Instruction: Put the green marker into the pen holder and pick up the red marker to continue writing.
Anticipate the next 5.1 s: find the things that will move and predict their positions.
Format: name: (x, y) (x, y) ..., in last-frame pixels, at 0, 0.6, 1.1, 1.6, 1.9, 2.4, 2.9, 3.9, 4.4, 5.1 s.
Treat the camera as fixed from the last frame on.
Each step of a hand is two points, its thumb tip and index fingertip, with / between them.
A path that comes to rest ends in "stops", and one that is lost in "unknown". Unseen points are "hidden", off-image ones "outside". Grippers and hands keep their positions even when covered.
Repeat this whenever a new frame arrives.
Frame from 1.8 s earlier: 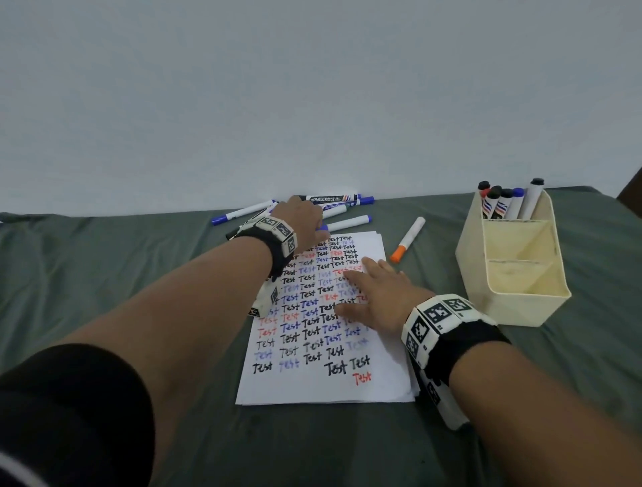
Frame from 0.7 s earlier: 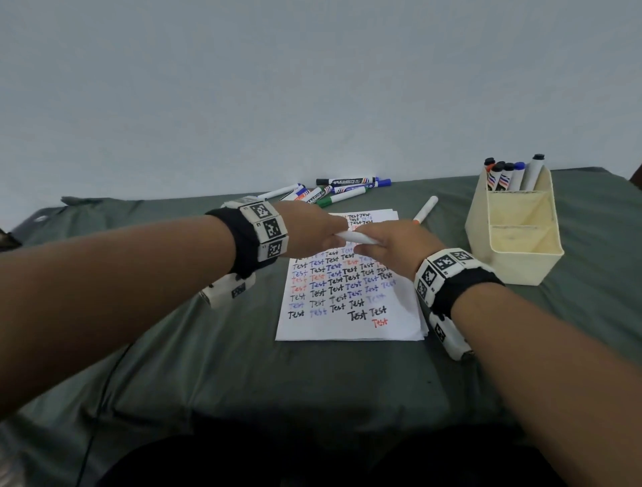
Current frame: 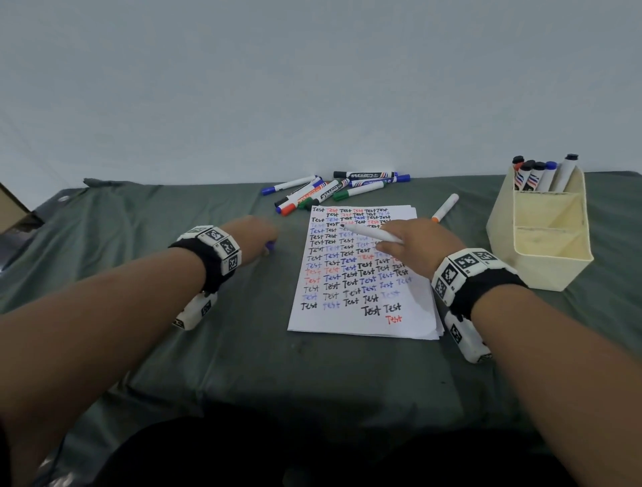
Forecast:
white marker with blue end: (373, 233) (380, 223) (394, 216) (448, 250) (439, 255) (436, 258) (438, 258) (444, 259) (446, 259) (431, 254)
left hand: (263, 247)/(267, 246) (310, 251)/(304, 226) (353, 308)/(348, 256) (354, 309)/(348, 257) (353, 309)/(348, 257) (353, 310)/(347, 257) (353, 310)/(348, 257) (354, 310)/(348, 257) (353, 309)/(348, 257) (264, 247)/(271, 233)
right hand: (379, 244)/(396, 249) (382, 233)/(376, 205) (392, 228)/(377, 206) (419, 249)/(425, 250) (413, 264)/(424, 263) (411, 271)/(418, 266) (411, 271)/(418, 265) (421, 270)/(429, 266) (424, 269)/(431, 264) (421, 254)/(421, 246)

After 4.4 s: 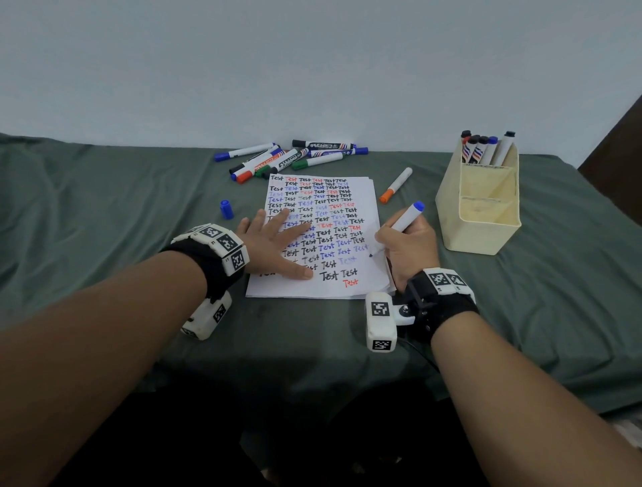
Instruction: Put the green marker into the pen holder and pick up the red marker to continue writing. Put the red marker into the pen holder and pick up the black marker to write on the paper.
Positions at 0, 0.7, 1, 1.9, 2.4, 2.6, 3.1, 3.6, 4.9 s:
white marker with blue end: (400, 225) (389, 219) (384, 220) (373, 224) (346, 215) (256, 205) (138, 203) (135, 211) (140, 218)
blue marker cap: (226, 209) (225, 209) (250, 201) (338, 221) hidden hidden hidden hidden (126, 238)
left hand: (313, 274)/(307, 225) (218, 215)/(226, 201) (247, 203)/(243, 202) (327, 218)/(327, 231) (331, 220)/(337, 210) (249, 207)/(255, 201) (146, 198)/(144, 205) (133, 221)/(138, 208) (390, 200)/(391, 185)
right hand: (380, 236)/(386, 230) (378, 221)/(378, 213) (374, 222)/(376, 214) (366, 226)/(368, 219) (359, 224)/(371, 205) (353, 224)/(361, 215) (329, 241)/(332, 233) (356, 238)/(362, 225) (381, 235)/(406, 214)

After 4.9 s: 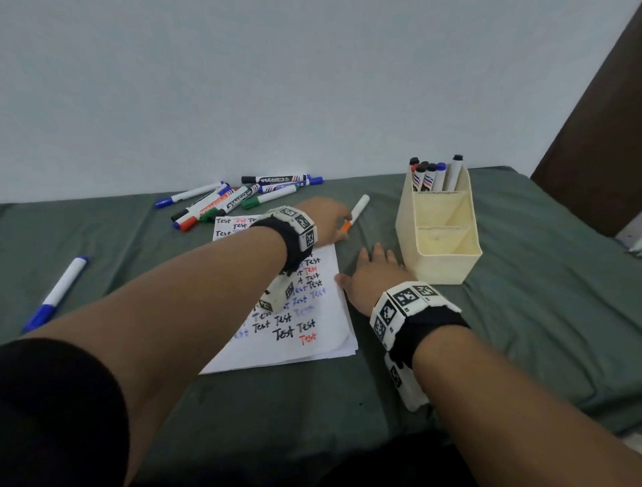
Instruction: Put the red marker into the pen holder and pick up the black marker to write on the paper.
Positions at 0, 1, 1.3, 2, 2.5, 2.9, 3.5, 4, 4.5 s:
white marker with orange end: (355, 214) (315, 258) (313, 258) (313, 259) (327, 248) (353, 253) (348, 269) stops
orange marker cap: (346, 227) hidden hidden hidden (141, 287) stops
left hand: (347, 232)/(348, 216) (306, 263)/(296, 263) (215, 263)/(214, 232) (162, 286)/(169, 268) (280, 326)/(268, 273) (295, 338)/(270, 278) (311, 337)/(279, 274) stops
right hand: (340, 273)/(365, 246) (312, 266)/(316, 264) (317, 266)/(331, 273) (315, 268)/(329, 275) (321, 268)/(311, 236) (338, 252)/(341, 255) (321, 282)/(332, 277) (320, 284)/(329, 281) (324, 285)/(332, 283)

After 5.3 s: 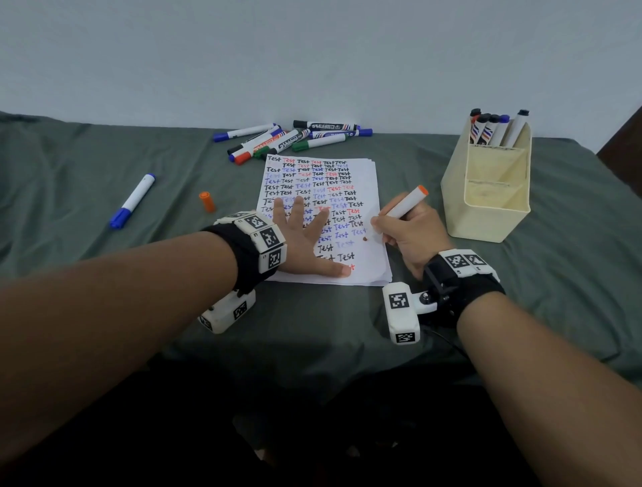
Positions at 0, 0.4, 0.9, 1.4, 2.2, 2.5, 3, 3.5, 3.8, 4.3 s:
white marker with orange end: (400, 209) (399, 209) (390, 215) (393, 213) (398, 210) (399, 211) (401, 209) (385, 205) (381, 206) (379, 208)
orange marker cap: (207, 202) (207, 202) (207, 202) (207, 202) (207, 202) (207, 202) (207, 202) (276, 198) (322, 195) (347, 197)
left hand: (350, 269)/(324, 209) (350, 268)/(324, 208) (351, 269)/(324, 208) (351, 268)/(324, 209) (350, 268)/(325, 209) (349, 268)/(325, 208) (303, 226)/(292, 189) (228, 196)/(228, 199) (319, 192)/(315, 196) (338, 195)/(340, 200)
right hand: (375, 222)/(383, 220) (374, 224)/(383, 220) (363, 227)/(373, 226) (367, 224)/(376, 223) (373, 222)/(384, 222) (374, 223)/(383, 222) (372, 214)/(382, 210) (380, 206)/(382, 199) (379, 208)/(378, 201) (377, 209)/(376, 199)

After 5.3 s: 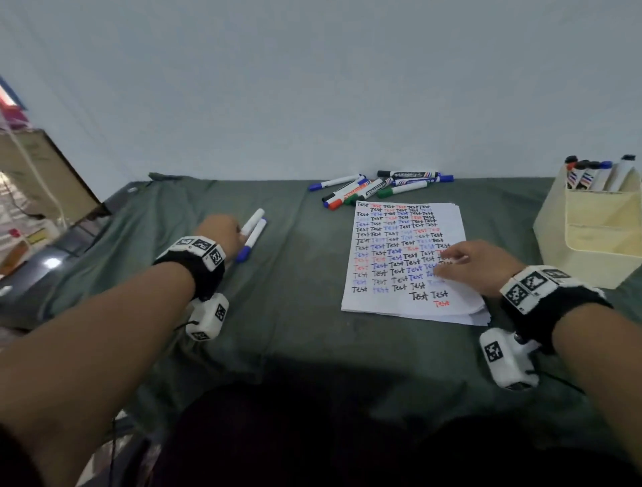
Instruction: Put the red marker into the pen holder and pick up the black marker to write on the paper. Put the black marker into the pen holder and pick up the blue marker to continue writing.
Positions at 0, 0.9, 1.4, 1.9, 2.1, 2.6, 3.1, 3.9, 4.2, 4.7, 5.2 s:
white marker with orange end: (249, 226) hidden hidden (238, 240) stops
white marker with green end: (403, 188) (403, 188) (403, 188) (403, 188) (406, 191) (418, 213) (410, 223) (419, 217) (436, 203) (483, 250) (486, 258)
green marker cap: (385, 192) (385, 192) (385, 192) (391, 198) (393, 201) (400, 209) (358, 220) (299, 235) stops
left hand: (242, 232)/(235, 238) (268, 231)/(255, 228) (360, 205)/(351, 199) (394, 195)/(383, 192) (387, 192)/(388, 185) (402, 209)/(405, 210) (404, 225)/(396, 225) (295, 236)/(308, 224) (381, 262)/(371, 227) (408, 301)/(390, 251) (411, 302)/(391, 253)
right hand: (433, 268)/(440, 257) (430, 227)/(435, 211) (415, 250)/(426, 226) (415, 250)/(426, 226) (416, 246)/(430, 226) (430, 219)/(432, 219) (417, 230)/(426, 233) (423, 225)/(426, 219) (434, 212)/(424, 202) (482, 238)/(480, 244) (460, 266)/(474, 265)

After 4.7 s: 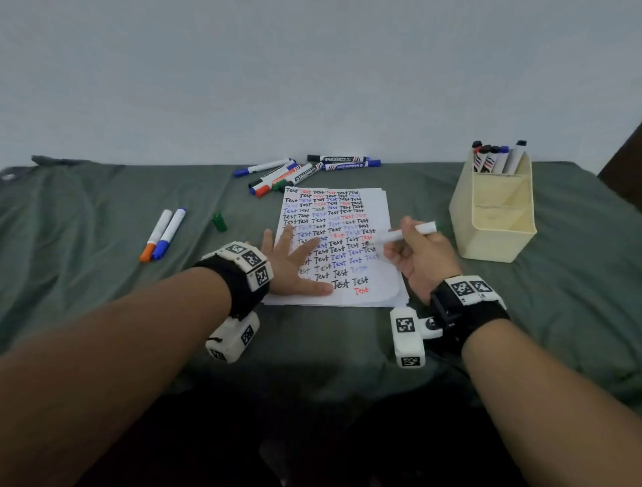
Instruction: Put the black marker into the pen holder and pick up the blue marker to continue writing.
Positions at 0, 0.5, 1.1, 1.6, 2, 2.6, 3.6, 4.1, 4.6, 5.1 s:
white marker with green end: (403, 233) (405, 240) (405, 241) (409, 240) (411, 240) (407, 238) (390, 236) (389, 239) (375, 247) (182, 205)
green marker cap: (219, 222) (219, 222) (219, 222) (219, 222) (219, 222) (219, 222) (316, 221) (355, 240) (343, 253) hidden
left hand: (333, 288)/(317, 238) (336, 290)/(318, 240) (336, 290)/(318, 239) (336, 289)/(318, 240) (335, 290)/(318, 239) (331, 282)/(317, 239) (311, 217)/(310, 218) (349, 236)/(351, 238) (337, 249)/(339, 251) (175, 211)/(160, 223)
right hand: (401, 221)/(400, 227) (382, 250)/(394, 248) (381, 249)/(393, 247) (384, 249)/(397, 248) (388, 249)/(400, 248) (382, 239)/(393, 240) (387, 240)/(385, 228) (384, 238)/(381, 233) (369, 246)/(367, 241) (357, 253)/(364, 239)

